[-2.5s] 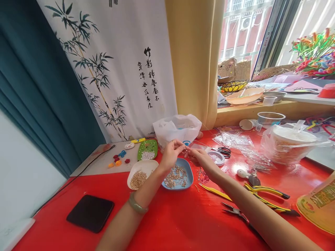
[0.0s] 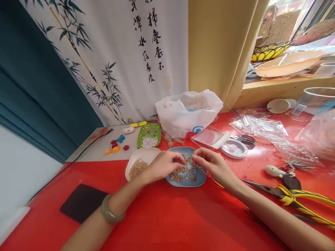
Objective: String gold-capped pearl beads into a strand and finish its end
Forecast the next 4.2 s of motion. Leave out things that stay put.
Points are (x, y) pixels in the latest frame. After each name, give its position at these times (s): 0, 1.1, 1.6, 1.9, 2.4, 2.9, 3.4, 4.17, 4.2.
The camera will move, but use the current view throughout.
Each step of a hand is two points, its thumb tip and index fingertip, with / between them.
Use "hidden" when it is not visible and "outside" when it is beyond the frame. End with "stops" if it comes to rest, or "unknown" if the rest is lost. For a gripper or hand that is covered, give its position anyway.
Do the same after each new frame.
gold-capped pearl bead strand: (205, 172) (204, 171) (204, 171) (204, 171) (203, 172) (196, 174) stops
left hand: (183, 164)/(186, 165) (179, 170)/(182, 174) (184, 175)/(184, 177) (183, 167)/(185, 168) (185, 174)/(185, 177) (186, 159)/(184, 157) (186, 159)/(184, 157) (187, 162)/(185, 158) (188, 162)/(185, 157)
right hand: (193, 155)/(194, 161) (195, 157)/(196, 162) (194, 158)/(196, 163) (194, 158)/(195, 163) (194, 159)/(196, 164) (193, 166)/(194, 169) stops

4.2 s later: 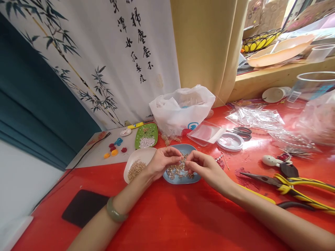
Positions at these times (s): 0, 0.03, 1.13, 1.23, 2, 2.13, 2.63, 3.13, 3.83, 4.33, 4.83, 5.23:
gold-capped pearl bead strand: (191, 173) (190, 173) (189, 171) (189, 171) (189, 172) (189, 172) (190, 172) (189, 173) (202, 167) (200, 168) (198, 174) (199, 175)
left hand: (182, 159)/(180, 155) (183, 159)/(180, 154) (166, 168)/(169, 171) (165, 164)/(169, 168) (167, 165)/(170, 169) (166, 164)/(169, 168) (172, 166)/(172, 167) (179, 154)/(177, 153) (183, 159)/(187, 159) (182, 152)/(182, 152) (180, 150)/(181, 148) (179, 151)/(179, 148)
right hand: (185, 162)/(188, 167) (185, 162)/(188, 167) (183, 157)/(187, 162) (183, 157)/(187, 162) (184, 157)/(187, 162) (184, 157)/(187, 161) (184, 157)/(187, 162) (183, 159)/(187, 165) (194, 147)/(195, 153) (191, 150)/(193, 157) (185, 156)/(188, 163) (184, 159)/(189, 165)

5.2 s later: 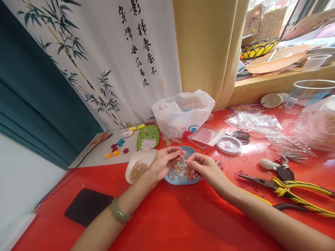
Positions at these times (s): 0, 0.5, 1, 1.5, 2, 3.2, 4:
gold-capped pearl bead strand: (199, 176) (198, 176) (197, 173) (197, 169) (195, 167) (192, 171) (191, 174)
left hand: (180, 152)/(180, 149) (181, 153)/(180, 149) (184, 153)/(182, 149) (182, 152)/(181, 152) (173, 161)/(174, 161) (177, 156)/(177, 157) (180, 154)/(179, 155)
right hand: (185, 160)/(190, 166) (186, 159)/(189, 165) (185, 156)/(188, 163) (187, 154)/(186, 158) (186, 155)/(188, 161) (186, 158)/(188, 165) (185, 161)/(188, 169)

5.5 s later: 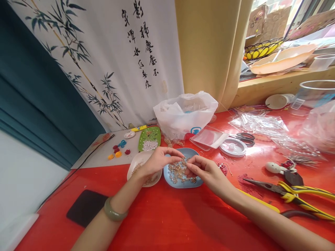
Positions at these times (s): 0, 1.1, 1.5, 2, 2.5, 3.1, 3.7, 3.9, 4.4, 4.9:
gold-capped pearl bead strand: (193, 176) (194, 177) (194, 178) (195, 179) (197, 179) (197, 179) (200, 181) (200, 181) (197, 179) (196, 178)
left hand: (182, 160)/(182, 158) (177, 165)/(179, 164) (180, 157)/(178, 155) (181, 157)/(179, 156) (181, 158)/(181, 157) (184, 165)/(183, 163) (186, 163)/(187, 164) (186, 163)/(187, 164) (176, 156)/(176, 159) (172, 177)/(173, 178)

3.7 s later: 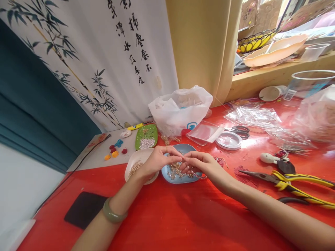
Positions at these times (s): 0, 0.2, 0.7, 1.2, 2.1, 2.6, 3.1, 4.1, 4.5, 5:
left hand: (182, 159)/(183, 159) (183, 159)/(184, 160) (173, 152)/(173, 155) (169, 173)/(171, 174) (172, 163)/(174, 163) (179, 155)/(177, 152) (178, 156)/(177, 153) (169, 169)/(170, 167) (169, 171)/(170, 171) (169, 165)/(170, 165)

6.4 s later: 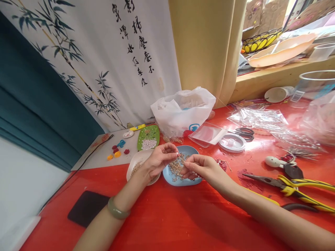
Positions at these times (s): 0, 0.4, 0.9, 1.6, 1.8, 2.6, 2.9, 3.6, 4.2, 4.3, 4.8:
gold-capped pearl bead strand: (194, 177) (194, 177) (193, 175) (197, 173) (200, 172) (203, 163) (204, 158) (203, 161) (207, 161) (207, 161) (205, 166)
left hand: (179, 155)/(176, 151) (182, 160)/(178, 154) (184, 158)/(182, 158) (183, 156)/(179, 157) (182, 156)/(179, 158) (162, 143)/(163, 144) (154, 140)/(155, 141) (183, 161)/(184, 163) (183, 161)/(185, 164) (184, 161)/(185, 164) (184, 159)/(184, 159)
right hand: (183, 161)/(186, 169) (184, 162)/(187, 169) (184, 160)/(186, 167) (185, 161)/(186, 168) (189, 160)/(189, 167) (199, 140)/(197, 143) (202, 138)/(198, 140) (199, 140)/(196, 144) (200, 140)/(196, 144) (199, 141)/(196, 143) (195, 148)/(193, 154)

